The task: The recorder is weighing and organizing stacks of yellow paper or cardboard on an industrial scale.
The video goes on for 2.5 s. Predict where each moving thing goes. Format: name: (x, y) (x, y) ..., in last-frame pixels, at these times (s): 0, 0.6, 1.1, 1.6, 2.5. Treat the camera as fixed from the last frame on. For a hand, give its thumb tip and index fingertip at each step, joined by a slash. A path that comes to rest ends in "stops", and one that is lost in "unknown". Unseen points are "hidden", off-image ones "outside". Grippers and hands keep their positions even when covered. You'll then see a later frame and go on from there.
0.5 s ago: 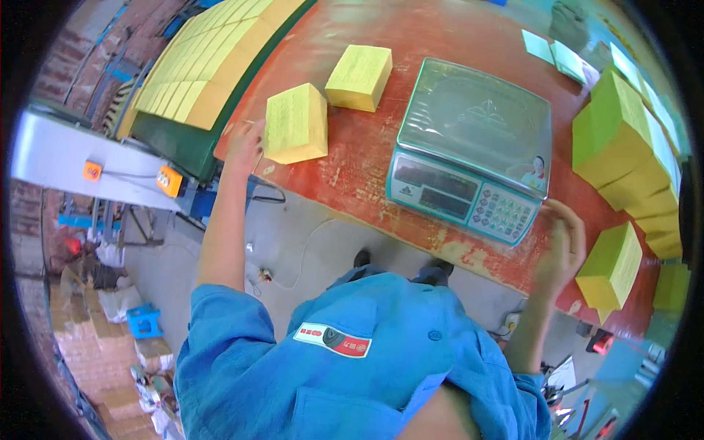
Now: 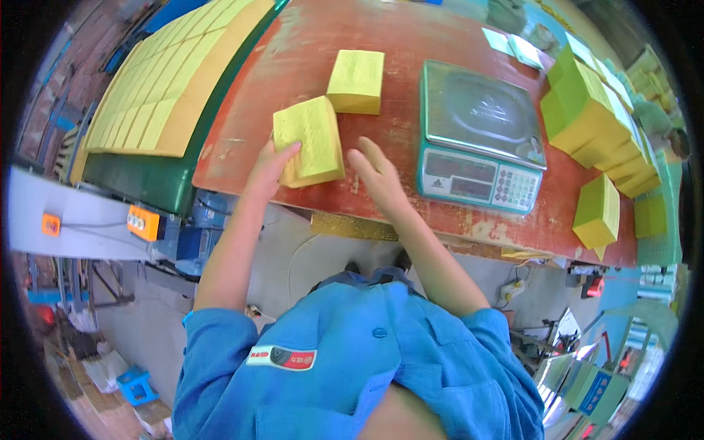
stack of yellow paper: (308, 142) (298, 188) (305, 206) (337, 176) (446, 176)
left hand: (298, 144)/(296, 136) (265, 198)/(278, 191) (266, 214)/(283, 202) (298, 181)/(313, 167) (428, 171)/(420, 138)
right hand: (353, 154)/(362, 142) (313, 213)/(337, 185) (351, 227)/(336, 227) (394, 187)/(357, 179) (479, 211)/(456, 187)

